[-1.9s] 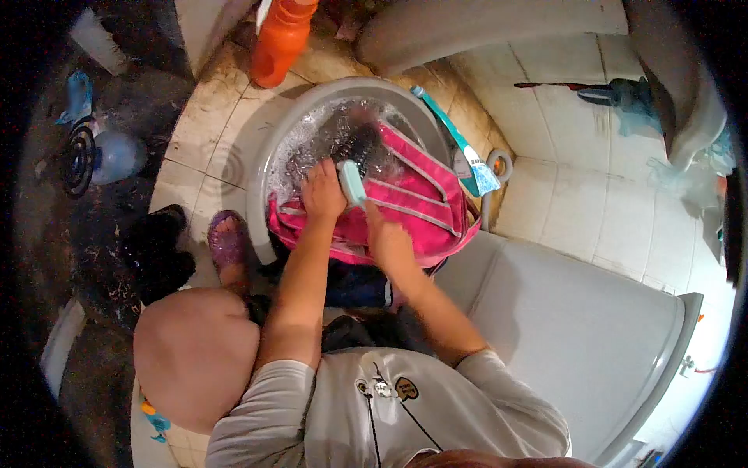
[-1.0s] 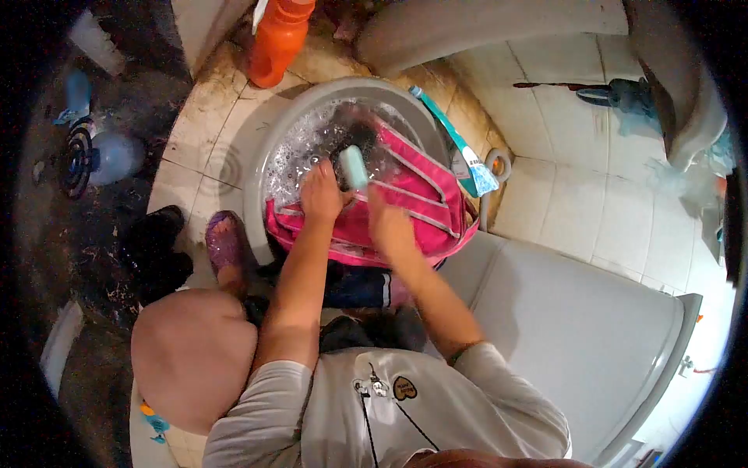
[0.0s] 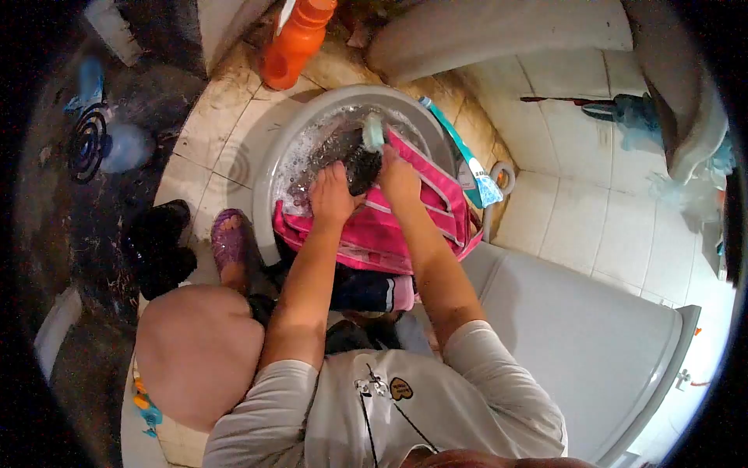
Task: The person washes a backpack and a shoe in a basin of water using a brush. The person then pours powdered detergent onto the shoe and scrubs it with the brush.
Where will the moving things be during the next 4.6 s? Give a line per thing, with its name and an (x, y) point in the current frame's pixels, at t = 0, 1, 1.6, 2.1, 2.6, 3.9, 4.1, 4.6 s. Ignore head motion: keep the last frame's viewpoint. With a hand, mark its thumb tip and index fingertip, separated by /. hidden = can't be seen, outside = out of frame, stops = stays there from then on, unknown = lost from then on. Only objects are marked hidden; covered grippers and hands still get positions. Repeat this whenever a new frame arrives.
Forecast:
light green scrub brush: (375, 136) (377, 140) (375, 148) (393, 141) (382, 135) (345, 163) (366, 130) (362, 141)
black shoe: (356, 167) (350, 162) (352, 161) (370, 162) (383, 180) (347, 149) (344, 155) (340, 153)
left hand: (361, 192)/(337, 162) (360, 189)/(335, 168) (364, 188)/(332, 163) (358, 167)/(354, 163) (370, 190)/(378, 143) (339, 171)/(324, 159) (349, 177)/(327, 158) (349, 175)/(325, 158)
right hand: (385, 164)/(385, 149) (382, 165)/(384, 149) (380, 166)/(382, 154) (382, 174)/(382, 171) (402, 173)/(402, 164) (364, 185)/(367, 167) (374, 164)/(375, 147) (369, 170)/(372, 154)

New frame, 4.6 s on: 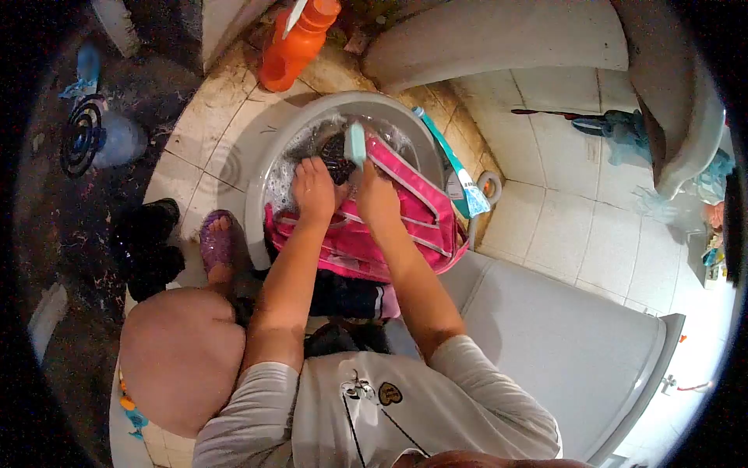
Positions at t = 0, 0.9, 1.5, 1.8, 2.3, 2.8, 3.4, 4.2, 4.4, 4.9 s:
light green scrub brush: (356, 147) (345, 164) (371, 171) (385, 179) (390, 205) (385, 158) (371, 187) (369, 147) stops
black shoe: (334, 158) (326, 157) (333, 154) (352, 158) (349, 178) (342, 185) (330, 186) (336, 162) stops
left hand: (342, 180)/(319, 162) (338, 178)/(316, 161) (344, 175)/(316, 145) (348, 180)/(338, 135) (361, 191)/(366, 148) (363, 202)/(365, 157) (357, 197)/(357, 156) (346, 174)/(322, 135) stops
right hand: (362, 176)/(366, 161) (357, 195)/(357, 178) (373, 196)/(379, 180) (380, 195)/(381, 179) (397, 227)/(397, 207) (391, 191)/(394, 171) (379, 224)/(379, 204) (368, 173)/(378, 153) (355, 179)/(360, 157) (370, 174)/(376, 155)

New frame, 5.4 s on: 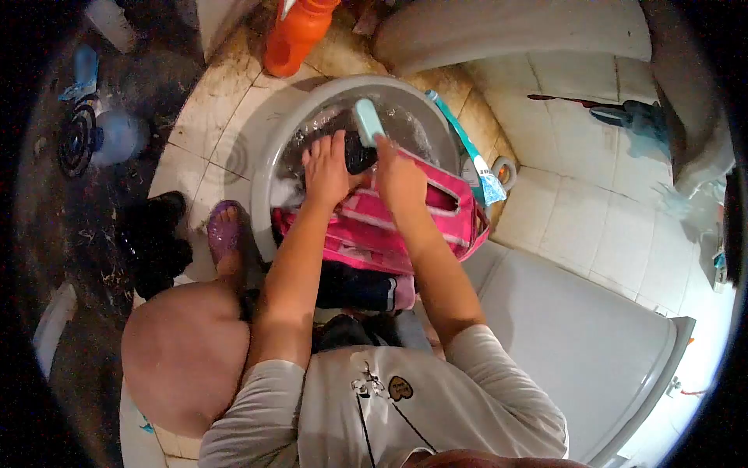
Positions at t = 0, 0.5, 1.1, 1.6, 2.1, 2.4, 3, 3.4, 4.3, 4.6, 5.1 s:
light green scrub brush: (369, 124) (351, 160) (400, 127) (350, 128) (359, 138) (376, 165) (365, 146) (401, 150) (364, 137) (348, 153) (345, 141)
black shoe: (352, 153) (346, 144) (341, 144) (347, 160) (349, 165) (352, 171) (350, 165) (346, 150) (336, 150) (338, 150) (333, 153)
left hand: (360, 168)/(337, 126) (347, 158)/(328, 124) (360, 163)/(323, 123) (357, 176)/(335, 136) (357, 185)/(348, 142) (358, 187)/(353, 144) (361, 183)/(344, 139) (357, 169)/(332, 126) (344, 167)/(318, 137) stops
right hand: (382, 163)/(377, 141) (370, 184)/(367, 163) (413, 146)/(408, 137) (376, 154)/(369, 139) (380, 163)/(379, 151) (392, 187)/(391, 175) (384, 163)/(385, 161) (411, 163)/(410, 156) (375, 168)/(375, 153) (366, 188)/(363, 172) (366, 166)/(361, 152)

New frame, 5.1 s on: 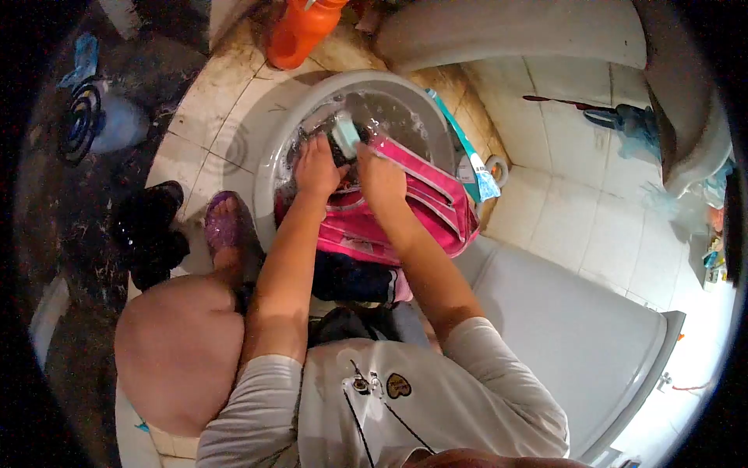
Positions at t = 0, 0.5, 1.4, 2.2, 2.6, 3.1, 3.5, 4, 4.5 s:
light green scrub brush: (347, 136) (343, 124) (360, 135) (364, 163) (362, 162) (360, 161) (361, 163) (361, 152) (387, 128)
black shoe: (334, 147) (332, 151) (351, 158) (353, 159) (352, 153) (360, 154) (355, 153) stops
left hand: (342, 164)/(324, 134) (344, 167)/(327, 134) (348, 172)/(338, 143) (348, 176)/(339, 143) (355, 174)/(336, 132) (346, 173)/(339, 135) stops
right hand: (368, 161)/(363, 146) (359, 143)/(358, 137) (378, 166)/(373, 149) (382, 185)/(378, 172) (394, 150)/(393, 147) (381, 188)/(374, 168) (379, 186)/(373, 169) (377, 181)/(373, 169) (394, 150)/(395, 147)

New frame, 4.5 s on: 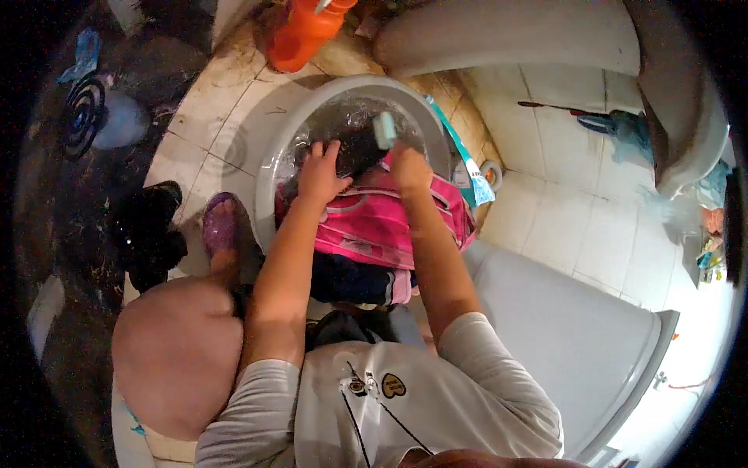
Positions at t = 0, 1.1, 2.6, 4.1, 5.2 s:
light green scrub brush: (386, 132) (362, 156) hidden (374, 172) (369, 174)
black shoe: (352, 152) (361, 155) (362, 141) (357, 191) (356, 193)
left hand: (346, 177)/(334, 137) (346, 179)/(336, 144) (344, 156)/(336, 120) (349, 137)/(347, 136) (347, 141)/(345, 143)
right hand: (392, 154)/(394, 151) (377, 182)/(374, 168) (385, 167)/(391, 165) (386, 191)/(384, 171) (384, 198)/(377, 176)

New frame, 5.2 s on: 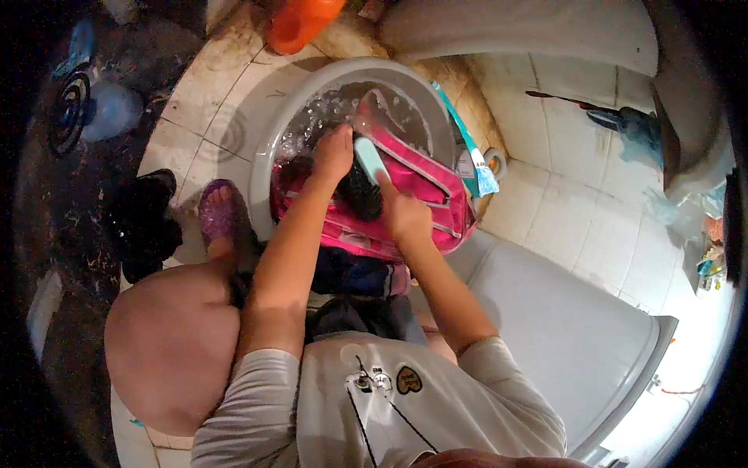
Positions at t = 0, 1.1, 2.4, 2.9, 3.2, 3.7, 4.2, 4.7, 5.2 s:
light green scrub brush: (370, 161) (367, 124) (362, 143) (359, 141) (384, 176) (380, 175) (378, 174) (372, 163) (363, 152)
right hand: (386, 188)/(378, 164) (381, 143)/(379, 132) (380, 177)/(372, 156) (378, 173)/(370, 155) (399, 200)/(390, 182) (397, 203)/(388, 185) (398, 201)/(389, 183) (390, 192)/(383, 177) (381, 182)/(373, 164)

